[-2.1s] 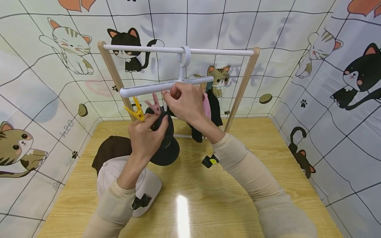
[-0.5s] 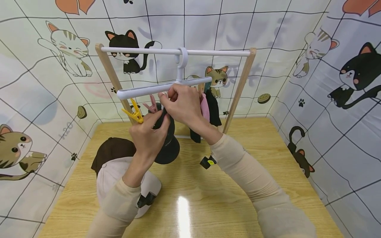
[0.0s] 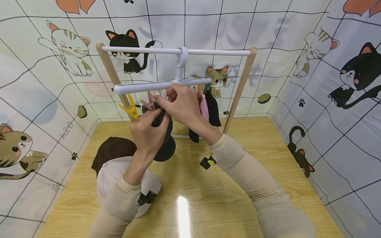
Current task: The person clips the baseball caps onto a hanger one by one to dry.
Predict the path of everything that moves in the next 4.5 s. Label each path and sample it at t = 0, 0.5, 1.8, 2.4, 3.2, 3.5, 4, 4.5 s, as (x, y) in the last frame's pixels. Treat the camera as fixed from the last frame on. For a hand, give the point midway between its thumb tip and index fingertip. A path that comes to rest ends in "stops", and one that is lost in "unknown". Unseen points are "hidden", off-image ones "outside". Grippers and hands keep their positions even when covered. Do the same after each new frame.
navy baseball cap: (167, 139) (167, 136) (163, 127) (159, 122) (168, 130) stops
left hand: (167, 111) (167, 110) (145, 132) (132, 139) (115, 157) (110, 161) (111, 167) (111, 168)
right hand: (164, 98) (163, 98) (165, 101) (163, 99) (158, 95) (151, 95) (142, 91) (136, 87)

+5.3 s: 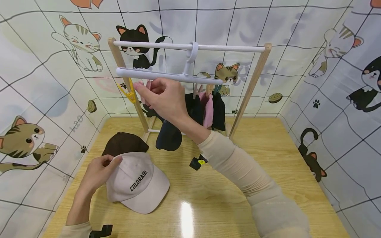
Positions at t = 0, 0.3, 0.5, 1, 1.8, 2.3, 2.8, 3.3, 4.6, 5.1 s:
white Colorado baseball cap: (136, 180) (139, 180) (142, 180) (143, 174) (149, 161) (150, 158) (153, 155) (155, 151) (155, 145) (157, 144)
left hand: (121, 163) (124, 162) (127, 162) (135, 158) (143, 147) (146, 142) (152, 137) (152, 134) (151, 123) (153, 119)
right hand: (143, 91) (145, 90) (148, 91) (150, 96) (151, 100) stops

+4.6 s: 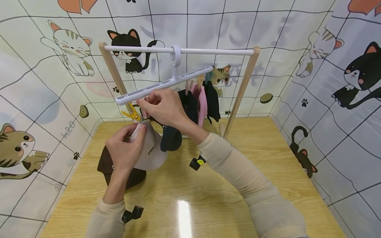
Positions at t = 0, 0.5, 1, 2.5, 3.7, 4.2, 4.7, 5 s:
white Colorado baseball cap: (149, 147) (151, 147) (151, 147) (148, 147) (156, 148) stops
left hand: (145, 126) (146, 122) (144, 123) (140, 121) (155, 122) (152, 126) stops

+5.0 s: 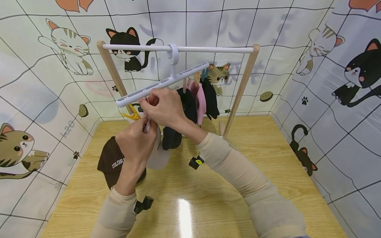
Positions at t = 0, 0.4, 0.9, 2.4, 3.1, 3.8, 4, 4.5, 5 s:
white Colorado baseball cap: (157, 147) (157, 146) (156, 145) (150, 135) (148, 132) (148, 133) (135, 136) stops
brown Colorado baseball cap: (118, 164) (118, 164) (118, 164) (118, 164) (118, 164) (118, 164) (118, 164) (127, 164) (126, 164)
left hand: (149, 125) (147, 124) (147, 126) (149, 123) (134, 134) (117, 143) (116, 143) (112, 140) (116, 138)
right hand: (148, 104) (149, 104) (150, 105) (146, 101) (149, 103) (148, 104) (148, 104) (142, 105) (131, 106)

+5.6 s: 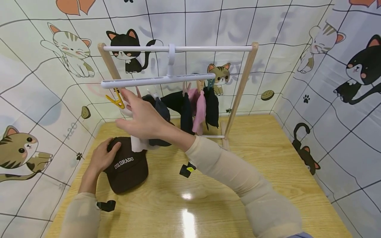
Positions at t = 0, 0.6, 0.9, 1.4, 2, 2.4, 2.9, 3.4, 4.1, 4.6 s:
brown Colorado baseball cap: (126, 165) (127, 167) (128, 169) (128, 170) (128, 172) (128, 172) (128, 173) (128, 173) (132, 161) (131, 148)
left hand: (118, 140) (118, 141) (119, 141) (118, 142) (119, 144) (119, 144) (119, 145) (121, 146) (125, 143) (124, 134)
right hand: (120, 103) (116, 102) (115, 100) (110, 97) (105, 99) (105, 95) (109, 95) (110, 99) (118, 106) (122, 110)

